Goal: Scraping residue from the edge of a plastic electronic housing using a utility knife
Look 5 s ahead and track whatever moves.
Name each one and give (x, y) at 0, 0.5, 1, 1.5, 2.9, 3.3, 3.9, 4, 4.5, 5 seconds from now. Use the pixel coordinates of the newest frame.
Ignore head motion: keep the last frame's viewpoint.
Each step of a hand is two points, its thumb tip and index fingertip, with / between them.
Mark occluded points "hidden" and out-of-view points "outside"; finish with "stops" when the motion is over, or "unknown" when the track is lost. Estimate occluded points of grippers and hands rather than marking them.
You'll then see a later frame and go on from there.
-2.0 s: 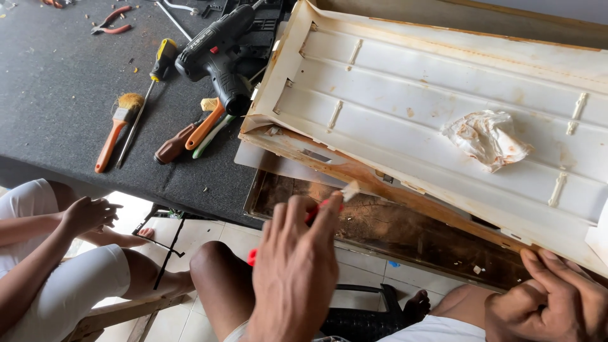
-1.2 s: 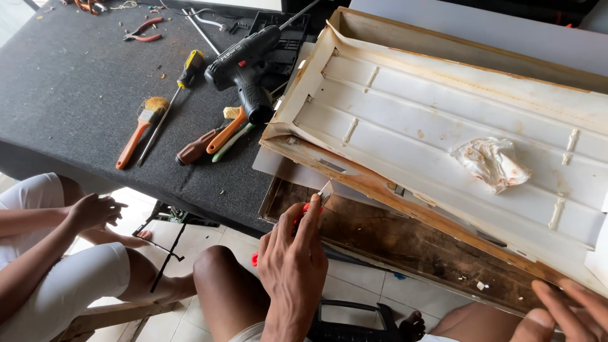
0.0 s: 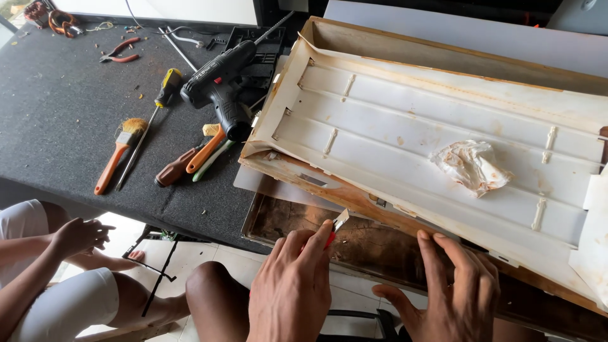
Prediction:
red utility knife: (321, 243) (324, 244) (302, 233) (293, 224) (287, 226) (288, 236) (287, 233) (279, 224) (276, 226) (272, 227)
left hand: (331, 250)/(329, 222) (352, 245)/(354, 215) (330, 239)/(339, 208) (328, 228)/(323, 232) (311, 229)/(319, 205) (310, 234)/(320, 208) (311, 240)/(320, 214) (301, 233)/(312, 204) (293, 243)/(309, 208) (291, 241)/(305, 202)
right hand: (378, 289)/(423, 234) (373, 278)/(420, 237) (367, 276)/(425, 241) stops

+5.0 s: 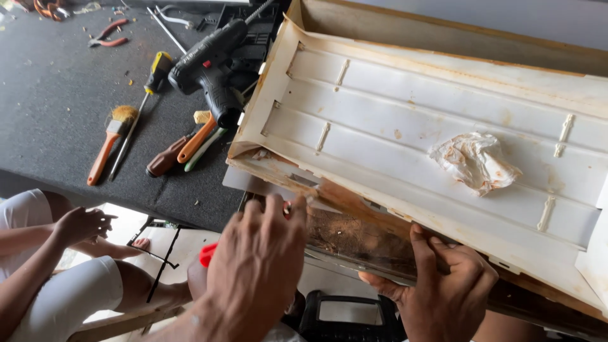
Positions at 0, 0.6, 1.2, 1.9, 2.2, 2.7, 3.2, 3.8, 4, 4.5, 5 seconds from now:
red utility knife: (260, 225) (261, 228) (237, 216) (245, 225) (245, 228) (253, 222) (251, 219) (247, 218) (239, 216) (234, 216) (229, 216)
left hand: (280, 240)/(295, 199) (285, 239)/(301, 198) (258, 212)/(272, 186) (271, 229)/(289, 206) (267, 232)/(286, 209) (275, 223)/(285, 210) (280, 216)/(282, 204) (270, 212)/(275, 215) (265, 210)/(271, 206) (257, 208)/(264, 207) (254, 206)/(258, 208)

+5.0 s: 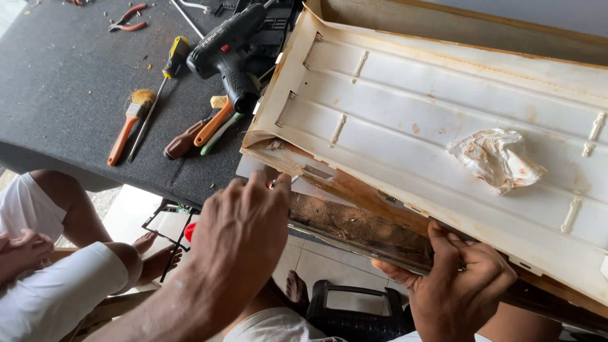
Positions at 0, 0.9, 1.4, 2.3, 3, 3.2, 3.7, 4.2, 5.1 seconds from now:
red utility knife: (244, 203) (240, 203) (274, 215) (289, 228) (286, 227) (277, 229) (297, 232) (292, 231) (306, 241)
left hand: (269, 195)/(272, 197) (264, 194)/(276, 171) (290, 218)/(297, 191) (308, 229)/(310, 202) (306, 230)/(307, 205) (297, 230)/(297, 202) (317, 236)/(320, 208) (311, 233)/(315, 206) (328, 241)/(328, 213)

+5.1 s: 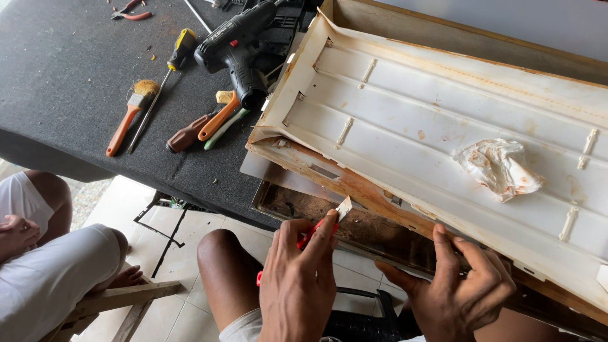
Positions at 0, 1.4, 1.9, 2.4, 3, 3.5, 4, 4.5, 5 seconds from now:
red utility knife: (310, 237) (325, 246) (319, 239) (301, 231) (312, 237) (300, 229) (315, 234) (309, 224) (315, 243)
left hand: (332, 238)/(333, 211) (339, 259)/(352, 220) (332, 252)/(346, 214) (319, 238)/(328, 208) (333, 239)/(341, 211) (315, 237)/(324, 201) (339, 236)/(340, 207) (322, 227)/(323, 198) (321, 247)/(325, 216)

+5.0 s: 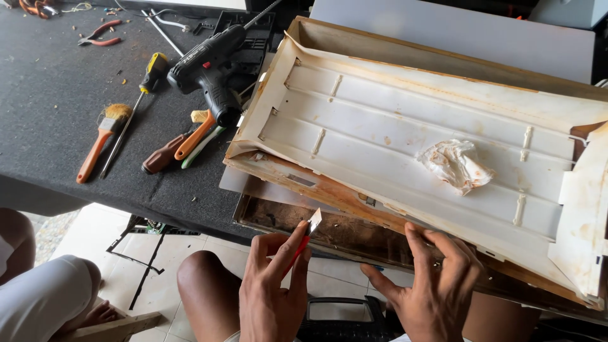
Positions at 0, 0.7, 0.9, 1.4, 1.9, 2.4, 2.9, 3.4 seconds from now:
red utility knife: (297, 250) (300, 253) (300, 256) (301, 255) (298, 259) (296, 269) (303, 269) (311, 275)
stained white plastic housing: (423, 149) (423, 149) (423, 149) (423, 149) (423, 154) (434, 137) (440, 154) (441, 156)
left hand: (304, 253)/(305, 222) (307, 259)/(308, 227) (307, 260)/(308, 231) (306, 262)/(307, 230) (305, 264)/(306, 235) (302, 274)/(302, 242) (306, 278)/(307, 247) (325, 283)/(339, 245)
right hand: (364, 262)/(412, 226) (491, 133)/(504, 124) (506, 83)/(528, 55) (483, 57)/(515, 89) (475, 66)/(494, 75) (544, 13)/(560, 11) (549, 38)/(570, 36) (560, 43)/(587, 34)

